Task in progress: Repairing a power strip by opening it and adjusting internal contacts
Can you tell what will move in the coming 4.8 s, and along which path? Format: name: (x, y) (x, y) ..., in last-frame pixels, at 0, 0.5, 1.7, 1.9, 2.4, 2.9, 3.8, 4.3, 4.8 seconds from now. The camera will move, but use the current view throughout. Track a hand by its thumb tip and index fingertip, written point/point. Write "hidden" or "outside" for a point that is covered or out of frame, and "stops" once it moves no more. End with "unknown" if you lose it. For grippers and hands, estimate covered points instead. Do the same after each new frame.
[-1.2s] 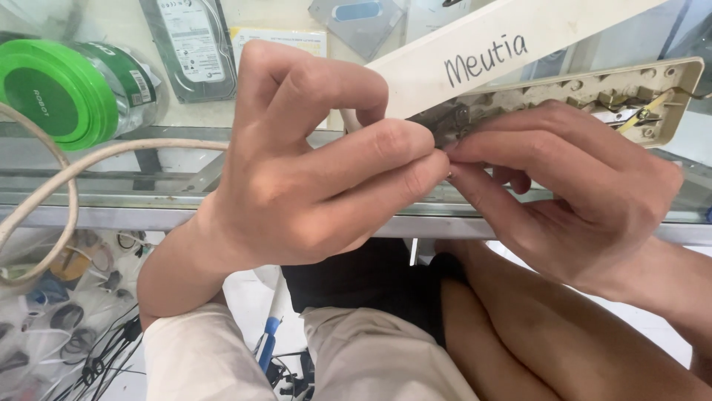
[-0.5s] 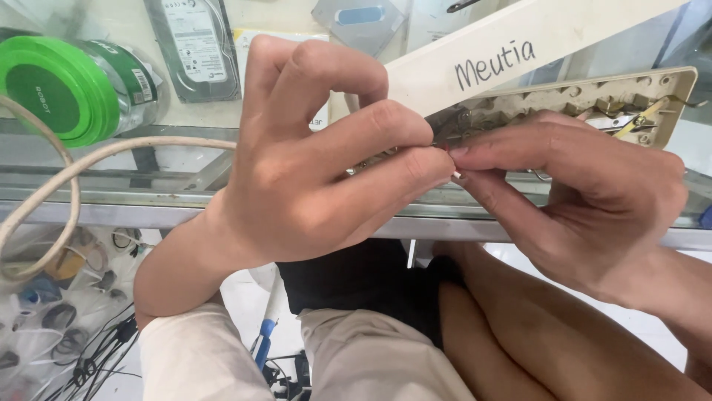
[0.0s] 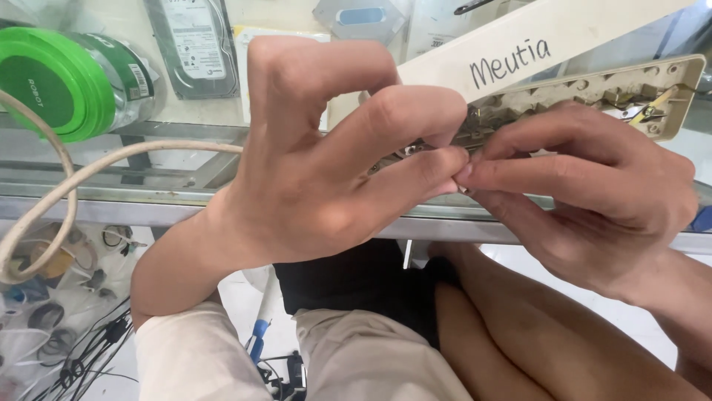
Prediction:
left hand: (454, 131)/(447, 125) (440, 119)/(451, 120) (420, 110)/(418, 152) (435, 109)/(419, 142) (425, 113)/(416, 160) (431, 103)/(424, 147) (439, 118)/(416, 134) (454, 186)/(470, 174) (435, 150)/(458, 157)
right hand: (466, 167)/(473, 182) (458, 177)/(478, 168) (473, 168)/(490, 164) (476, 171)/(485, 166) (469, 158)/(487, 169) (476, 162)/(494, 154) (472, 151)/(480, 162) (488, 143)/(483, 163) (484, 148)/(496, 161)

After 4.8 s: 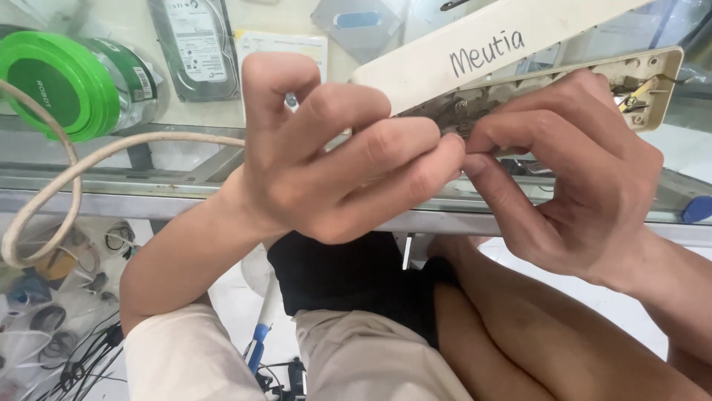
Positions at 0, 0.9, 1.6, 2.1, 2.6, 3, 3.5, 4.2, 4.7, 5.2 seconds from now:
opened cream power strip with cord: (521, 106) (527, 116) (528, 128) (547, 129) (548, 128) (540, 123) (529, 121) stops
small translucent wire connector sleeve: hidden hidden hidden hidden hidden (475, 186) (468, 159) (465, 160) (463, 153) (465, 149)
left hand: (416, 132)/(442, 142) (449, 130)/(434, 151) (441, 114)/(427, 147) (462, 124)/(418, 154) (477, 143)/(426, 153) (469, 142)/(426, 151) (460, 131)/(416, 153) (464, 151)/(402, 153) (444, 112)/(425, 137) (409, 97)/(416, 136)
right hand: (471, 139)/(482, 151) (510, 157)/(527, 138) (662, 135)/(678, 126) (682, 168)/(698, 157) (461, 218)/(477, 199) (490, 180)/(496, 181) (490, 155)/(494, 155) (499, 154)/(485, 155) (487, 147)/(484, 152) (494, 145)/(485, 148)

